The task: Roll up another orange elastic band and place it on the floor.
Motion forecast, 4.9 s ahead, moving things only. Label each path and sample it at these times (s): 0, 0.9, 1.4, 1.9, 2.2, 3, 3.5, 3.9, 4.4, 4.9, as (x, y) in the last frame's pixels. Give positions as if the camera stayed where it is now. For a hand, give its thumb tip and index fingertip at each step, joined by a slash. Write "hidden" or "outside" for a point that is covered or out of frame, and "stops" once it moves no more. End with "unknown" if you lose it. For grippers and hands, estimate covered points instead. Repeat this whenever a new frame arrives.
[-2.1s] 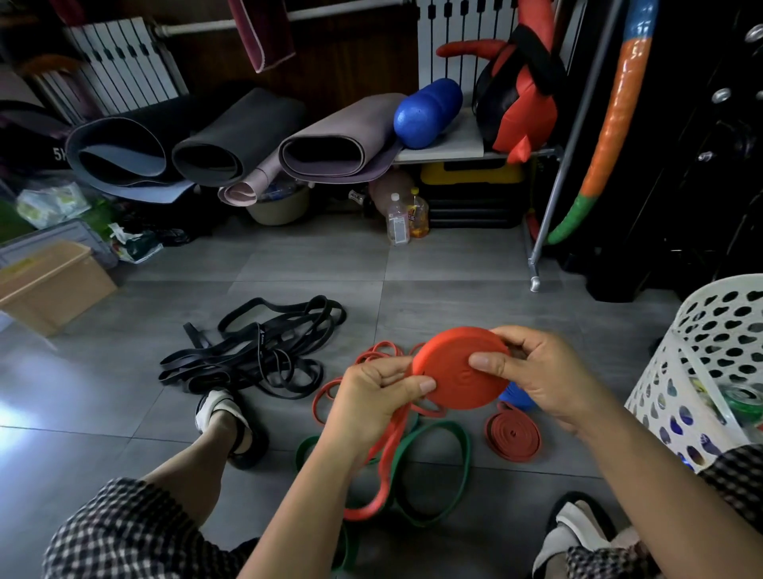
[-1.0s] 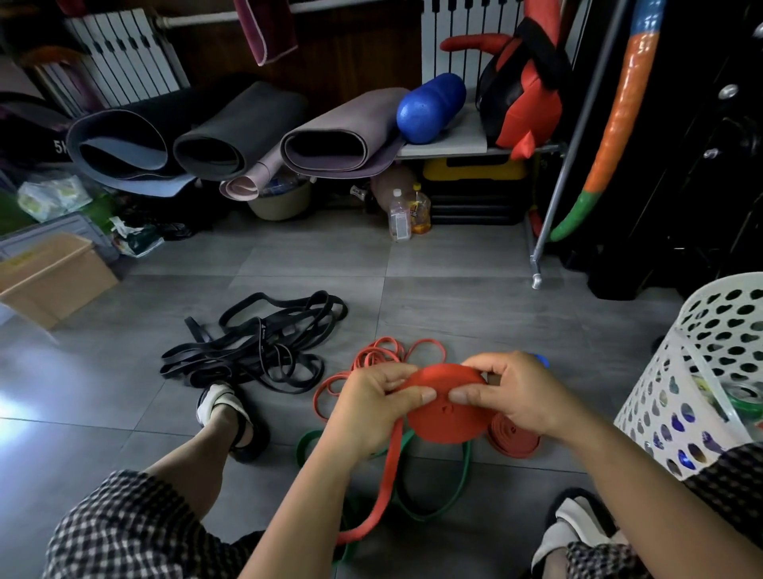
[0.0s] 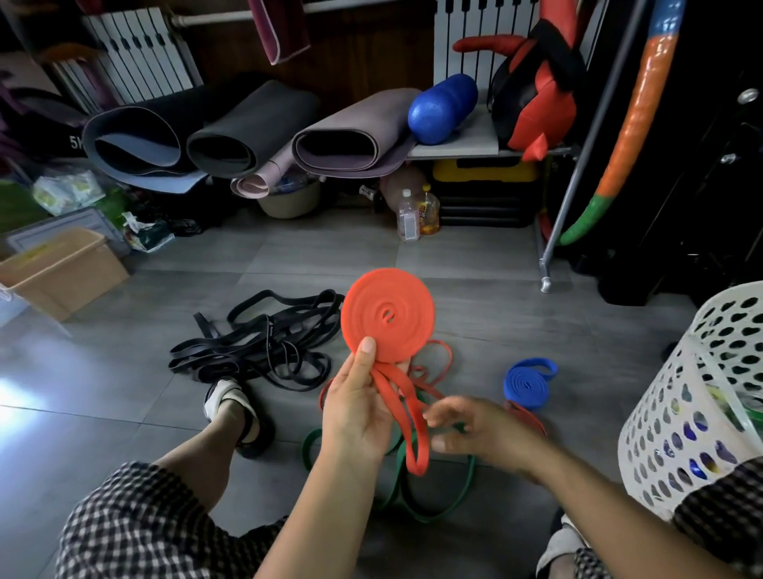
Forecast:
orange elastic band: (387, 318) (312, 320) (429, 382) (451, 366) (451, 350) (450, 395) (440, 375) (445, 420) (485, 443) (481, 438)
left hand: (373, 337)/(390, 333) (308, 344)/(325, 339) (406, 376)/(411, 374) (418, 354)/(435, 347) (419, 349)/(431, 348) (423, 371)/(434, 364) (416, 377)/(402, 357) (420, 406)/(421, 402) (469, 428)/(465, 417) (465, 429)/(468, 418)
right hand: (429, 447)/(422, 424) (480, 372)/(473, 387) (438, 396)/(442, 339) (461, 362)/(457, 362) (460, 351)/(461, 359) (465, 368)/(462, 373) (466, 368)/(465, 387) (455, 423)/(450, 435) (498, 436)/(504, 428) (543, 441)/(541, 467)

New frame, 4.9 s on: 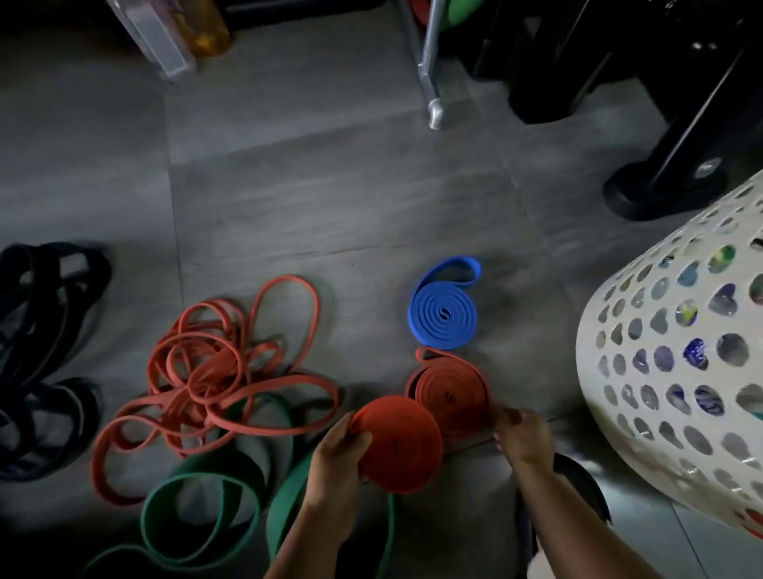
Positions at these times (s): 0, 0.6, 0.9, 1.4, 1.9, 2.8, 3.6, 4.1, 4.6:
orange elastic band: (398, 443) (415, 443) (433, 434) (441, 429) (441, 429) (419, 422) (400, 414) (406, 412) (451, 400)
left hand: (369, 439)/(369, 413) (387, 429)/(400, 411) (407, 414)/(418, 394) (413, 412)/(423, 396) (414, 414)/(424, 396) (404, 388)/(408, 366) (397, 378)/(413, 362) (388, 386)/(397, 360) (429, 379)/(423, 355)
right hand: (486, 402)/(485, 425) (487, 383)/(489, 381) (486, 382)/(480, 354) (486, 388)/(468, 352) (473, 366)/(471, 350) (471, 380)/(475, 356) (435, 441)/(467, 366) (439, 428)/(462, 362) (467, 392)/(481, 376)

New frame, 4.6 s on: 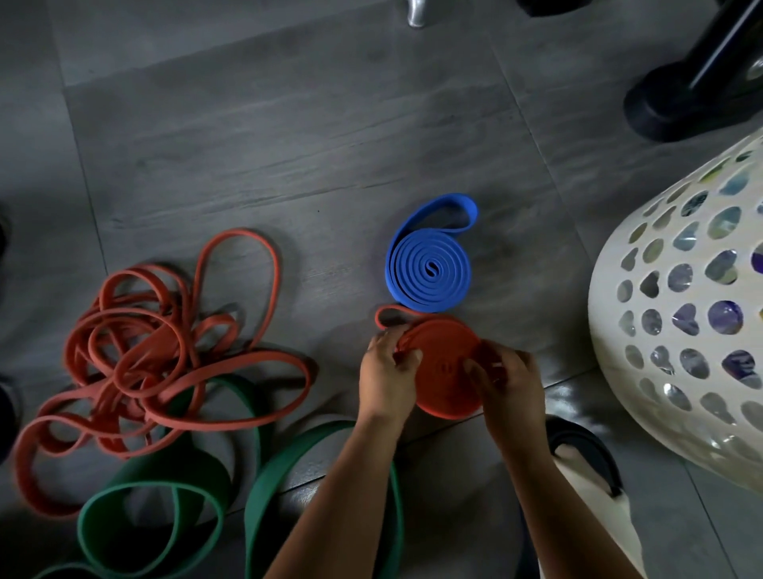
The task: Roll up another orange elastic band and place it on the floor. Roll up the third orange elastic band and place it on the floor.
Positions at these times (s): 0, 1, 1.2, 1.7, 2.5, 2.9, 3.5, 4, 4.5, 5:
orange elastic band: (444, 368) (428, 359) (445, 363) stops
orange elastic band: (141, 356) (141, 356) (141, 356) (93, 409) hidden hidden hidden hidden hidden hidden
left hand: (416, 348)/(410, 319) (269, 391)/(266, 357) (247, 423)/(256, 410) (93, 570)/outside unknown
right hand: (462, 360)/(477, 340) (425, 334)/(439, 307) (337, 369)/(332, 342) (132, 526)/(129, 486) unknown

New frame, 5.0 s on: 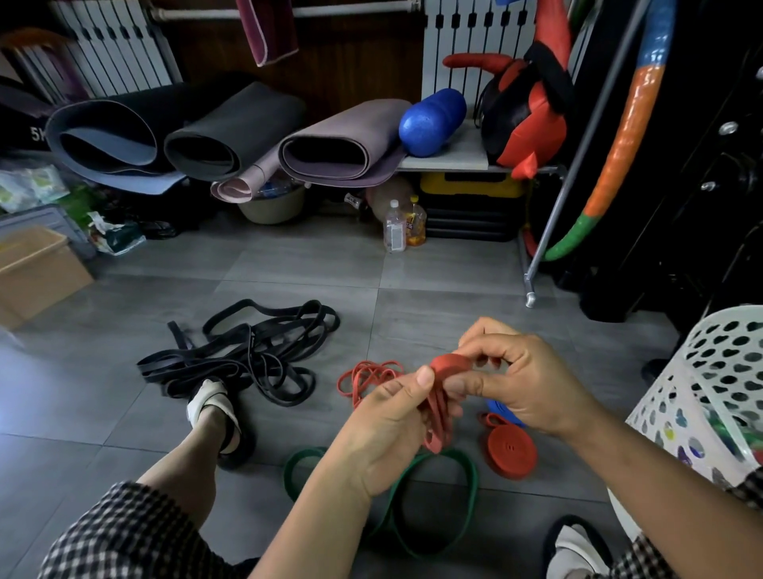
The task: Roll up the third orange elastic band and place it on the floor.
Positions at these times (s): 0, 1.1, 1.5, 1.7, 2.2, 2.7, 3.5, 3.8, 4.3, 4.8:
orange elastic band: (446, 375) (456, 343) (444, 356) (456, 374) (462, 328) (470, 347) (467, 317) (476, 347) (475, 317) (476, 340)
left hand: (445, 373)/(467, 380) (476, 363)/(474, 342) (441, 367)/(462, 355) (455, 379)/(466, 373) (465, 346)/(465, 326) (470, 347)/(479, 347) (470, 335)/(476, 313) (472, 350)/(480, 331) (482, 334)/(481, 316) (478, 340)/(493, 329)
right hand: (442, 392)/(437, 372) (460, 346)/(452, 340) (448, 362)/(437, 341) (455, 394)/(449, 373) (469, 337)/(464, 322) (463, 369)/(465, 347) (466, 325)/(460, 309) (478, 360)/(478, 347) (494, 322)/(481, 309) (484, 344)/(476, 304)

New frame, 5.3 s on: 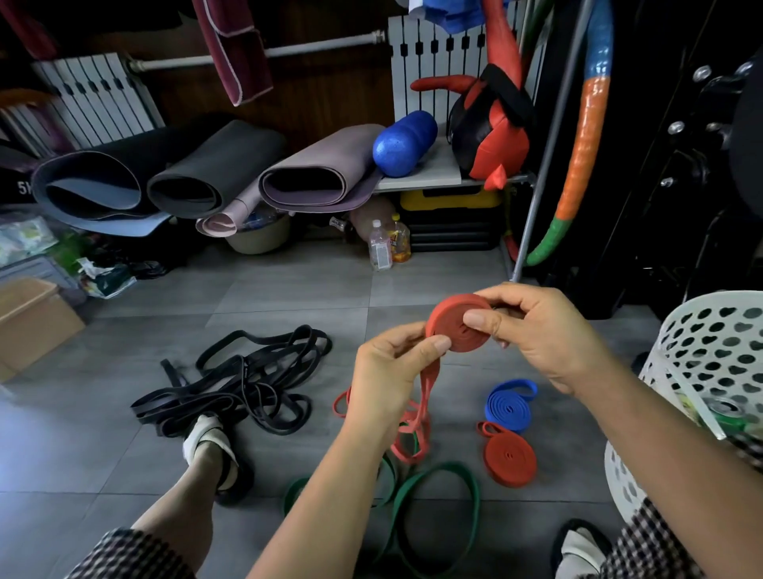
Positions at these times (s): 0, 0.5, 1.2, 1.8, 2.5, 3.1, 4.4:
orange elastic band: (459, 324) (453, 304) (465, 303) (449, 330) (454, 304) (449, 302) (438, 329)
left hand: (449, 340)/(452, 324) (447, 309)/(450, 291) (439, 324)/(449, 309) (439, 341)/(447, 332) (446, 325)/(446, 314) (438, 313)/(442, 299) (427, 332)/(426, 324)
right hand: (461, 319)/(458, 304) (462, 302)/(453, 297) (468, 304)/(462, 297) (447, 332)/(444, 311) (462, 300)/(457, 296) (457, 302)/(447, 299) (442, 324)/(439, 296)

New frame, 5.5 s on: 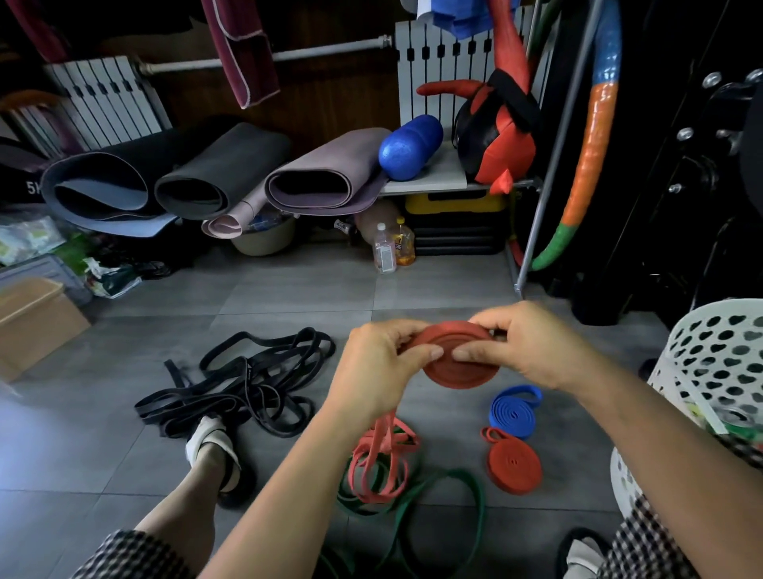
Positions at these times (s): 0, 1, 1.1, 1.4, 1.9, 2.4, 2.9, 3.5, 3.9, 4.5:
orange elastic band: (457, 355) (473, 334) (474, 338) (465, 333) (452, 345) (461, 342) (464, 315) (462, 338) (473, 321) (469, 324)
left hand: (439, 346)/(448, 334) (451, 336)/(461, 322) (453, 338)/(463, 323) (444, 345)/(446, 336) (428, 348)/(437, 338) (438, 355)/(438, 346) (444, 325)/(448, 310) (440, 347)/(442, 340) (438, 336)/(436, 317) (455, 348)/(456, 332)
right hand: (444, 355)/(446, 344) (448, 325)/(451, 301) (446, 325)/(452, 323) (443, 309)/(450, 311) (443, 330)/(446, 303) (441, 321)/(450, 320) (466, 290)/(461, 283) (436, 310)/(448, 313) (458, 296)/(462, 290) (466, 280)/(471, 283)

